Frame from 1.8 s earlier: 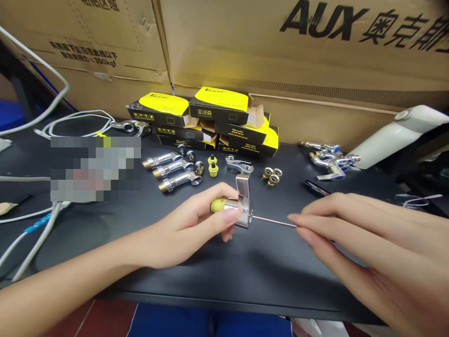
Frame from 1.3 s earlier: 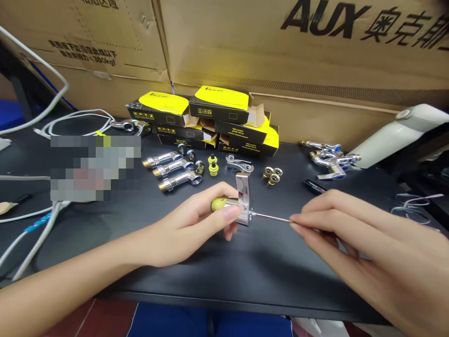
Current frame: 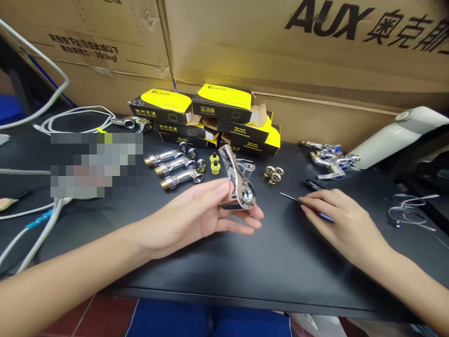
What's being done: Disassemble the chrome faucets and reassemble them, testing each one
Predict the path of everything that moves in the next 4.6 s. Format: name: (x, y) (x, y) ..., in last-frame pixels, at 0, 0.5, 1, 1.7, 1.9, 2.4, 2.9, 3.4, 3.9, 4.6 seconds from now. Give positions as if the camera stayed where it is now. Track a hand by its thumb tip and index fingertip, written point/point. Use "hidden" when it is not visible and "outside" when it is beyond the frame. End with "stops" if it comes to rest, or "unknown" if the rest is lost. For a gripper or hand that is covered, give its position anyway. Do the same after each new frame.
chrome faucet lever handle: (239, 183) (238, 180) (239, 184) (223, 169) (224, 169) (223, 169) (228, 173) (262, 228) (314, 168) (257, 182)
yellow valve cartridge: hidden hidden hidden (213, 188) (213, 187) (222, 196) (232, 205) (241, 214) (230, 184) (217, 173)
small screwdriver: (307, 207) (320, 211) stops
small silver screw: hidden hidden (252, 218) (254, 222) (256, 220) (253, 202) (251, 205) stops
left hand: (234, 184)/(257, 206) (234, 184)/(255, 204) (238, 185)/(249, 202) (225, 171)/(228, 187) (225, 170)/(227, 188) (225, 169)/(228, 187) (232, 176)/(231, 195) (252, 227)/(254, 213) (235, 192)/(221, 184) (223, 180)/(221, 175)
right hand: (306, 212)/(299, 206) (257, 223)/(251, 214) (270, 213)/(271, 213) (260, 227)/(254, 229) (262, 223)/(256, 228) (260, 210)/(253, 211) (262, 215)/(254, 208) (260, 225)/(252, 213) (311, 171)/(314, 156) (262, 188)/(259, 183)

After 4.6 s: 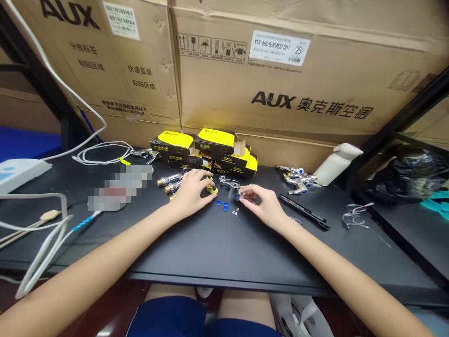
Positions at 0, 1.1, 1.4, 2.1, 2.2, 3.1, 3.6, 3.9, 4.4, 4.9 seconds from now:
chrome faucet lever handle: (239, 195) (231, 190) stops
chrome faucet body: (300, 183) (300, 183) (300, 183) (252, 174) (228, 194) (219, 194) (225, 201) (224, 202) (223, 197) (223, 197)
chrome lever handle with yellow cartridge: (311, 180) hidden hidden (272, 175) (248, 192) (240, 209) (245, 219) (244, 218) (241, 212) (241, 212)
black utility knife: (304, 212) (304, 212) (304, 212) (304, 212) (304, 212) (286, 218) (276, 242) (275, 240) (273, 236) (274, 237)
small blue cap: hidden hidden hidden hidden hidden (243, 202) (251, 214) (250, 213) (246, 207) (247, 207)
brass and chrome nozzle ring: hidden hidden hidden (245, 191) (222, 217) hidden hidden hidden hidden hidden
left hand: (216, 194)/(215, 191) (218, 190)/(218, 183) (218, 191)/(220, 189) (230, 193)/(231, 181) (233, 197)/(235, 187) (234, 209)/(231, 202) (238, 221)/(237, 210) (238, 220)/(237, 209) (238, 214)/(234, 208) (238, 212)/(235, 206)
right hand: (243, 199)/(241, 195) (299, 182)/(305, 185) (300, 186)/(307, 186) (273, 173)/(273, 168) (249, 189)/(248, 181) (271, 206)/(268, 188) (263, 229)/(250, 218) (260, 226)/(248, 217) (253, 215)/(242, 217) (256, 216)/(251, 222)

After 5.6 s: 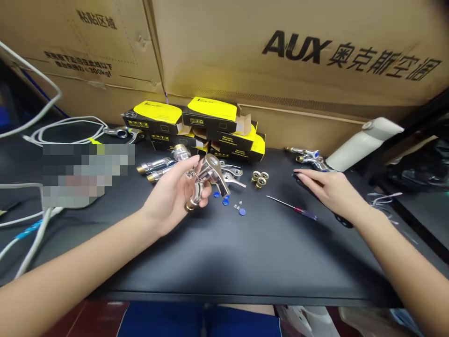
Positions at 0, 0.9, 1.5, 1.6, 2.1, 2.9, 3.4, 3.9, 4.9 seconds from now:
chrome faucet body: (194, 178) (174, 171) (181, 170) (189, 168) (222, 198) (213, 182) (200, 172) (198, 175) (236, 191)
chrome lever handle with yellow cartridge: (213, 172) (193, 157) (217, 168) (228, 171) (246, 183) (241, 181) (280, 160) (285, 177) (295, 184)
black utility knife: (323, 197) (350, 213) stops
small blue cap: (242, 212) (239, 215) (223, 203) (217, 205) stops
brass and chrome nozzle ring: (189, 207) (182, 198) (191, 198) hidden hidden hidden (194, 199) (213, 203) (258, 197)
left hand: (203, 160)/(203, 175) (185, 150)/(189, 162) (205, 168)/(206, 167) (215, 178)/(212, 170) (233, 209)/(236, 198) (226, 181)/(229, 178) (215, 167)/(212, 175) (215, 169)/(210, 174) (235, 196)/(236, 197)
right hand: (300, 181)/(293, 177) (243, 219)/(237, 220) (226, 197)/(226, 202) (236, 191)/(231, 198) (243, 196)/(234, 185) (246, 196)/(234, 188) (282, 155)/(274, 157) (282, 173)/(289, 176) (254, 190)/(251, 200)

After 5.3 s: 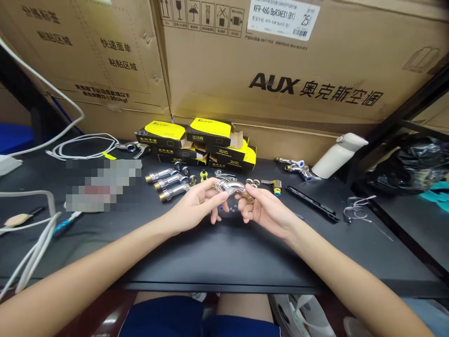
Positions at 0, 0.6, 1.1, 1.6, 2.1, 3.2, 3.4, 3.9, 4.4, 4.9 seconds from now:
small screwdriver: (298, 216) (298, 216) (298, 216) (298, 216) (298, 216) (298, 216) (298, 216) (290, 213) (285, 212) (298, 240)
chrome faucet body: (227, 188) (222, 194) (212, 186) (178, 213) (187, 198) (182, 199) stops
chrome lever handle with yellow cartridge: (274, 185) (274, 185) hidden hidden hidden (275, 183) (290, 162) (233, 202) (238, 216) (237, 221)
brass and chrome nozzle ring: (248, 195) (246, 190) (259, 173) (264, 170) (258, 190) (252, 188) stops
left hand: (229, 195)/(229, 194) (228, 190)/(232, 197) (226, 194)/(218, 188) (179, 217)/(182, 214) (184, 201)/(186, 199) (214, 185)/(215, 186) (218, 188)/(221, 185) (237, 213)/(243, 191) (235, 218)/(244, 206) (236, 222)/(245, 206)
right hand: (246, 188)/(238, 196) (247, 201)/(242, 193) (258, 180)/(265, 175) (263, 173)/(270, 169) (258, 197)/(258, 190) (272, 185)/(277, 182) (278, 166)/(286, 163) (244, 215)/(244, 200) (287, 215)/(288, 215) (300, 253)/(282, 232)

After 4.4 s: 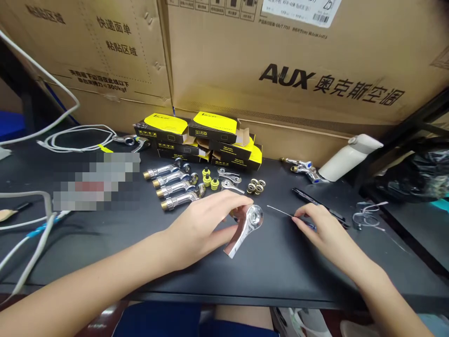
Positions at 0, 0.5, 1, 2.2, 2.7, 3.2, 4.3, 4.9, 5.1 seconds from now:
small screwdriver: (293, 216) (316, 255) (311, 253) (292, 240) (288, 241) (285, 240) (287, 231) (285, 229) (282, 230)
chrome lever handle with yellow cartridge: (248, 225) (248, 231) (249, 233) (241, 227) (244, 222) (244, 227) (242, 212) stops
small silver screw: (255, 217) (256, 222) (257, 221) (256, 227) hidden hidden (250, 223) stops
left hand: (242, 224)/(253, 211) (244, 229)/(255, 212) (243, 229)/(253, 213) (244, 238)/(256, 224) (247, 223)/(239, 243) (249, 236)/(256, 228) (244, 208)/(239, 239) (243, 207)/(243, 236) (243, 206)/(244, 236)
right hand: (295, 220)/(295, 220) (318, 270)/(301, 246) (312, 266)/(294, 243) (297, 245)/(281, 251) (313, 255)/(281, 244) (282, 238)/(275, 265) (294, 240)/(289, 245) (292, 238)/(284, 237) (289, 239)/(281, 237)

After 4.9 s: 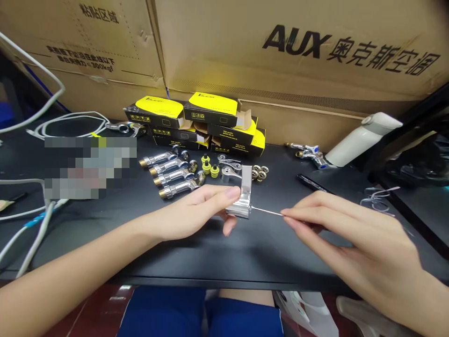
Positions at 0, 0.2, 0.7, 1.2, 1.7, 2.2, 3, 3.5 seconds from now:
small screwdriver: (289, 216) (286, 217) (283, 213) (274, 214) (274, 217) (290, 204) (300, 206) hidden
chrome lever handle with yellow cartridge: (242, 198) (241, 196) (236, 184) (231, 176) (233, 178) (231, 177) (229, 177) (233, 179)
small silver screw: (252, 208) (251, 207) (253, 199) (254, 203) hidden hidden hidden (248, 202)
left hand: (243, 193)/(242, 224) (243, 192)/(244, 224) (237, 176)/(250, 203) (229, 166)/(250, 190) (231, 169)/(248, 193) (228, 166)/(244, 197) (228, 168)/(249, 194) (229, 170)/(248, 197)
right hand: (296, 226)/(287, 225) (293, 226)/(284, 225) (280, 219)/(277, 218) (270, 217)/(266, 218) (270, 221)/(266, 221) (291, 209)/(286, 207) (242, 208)/(242, 202) (250, 209)/(251, 210)

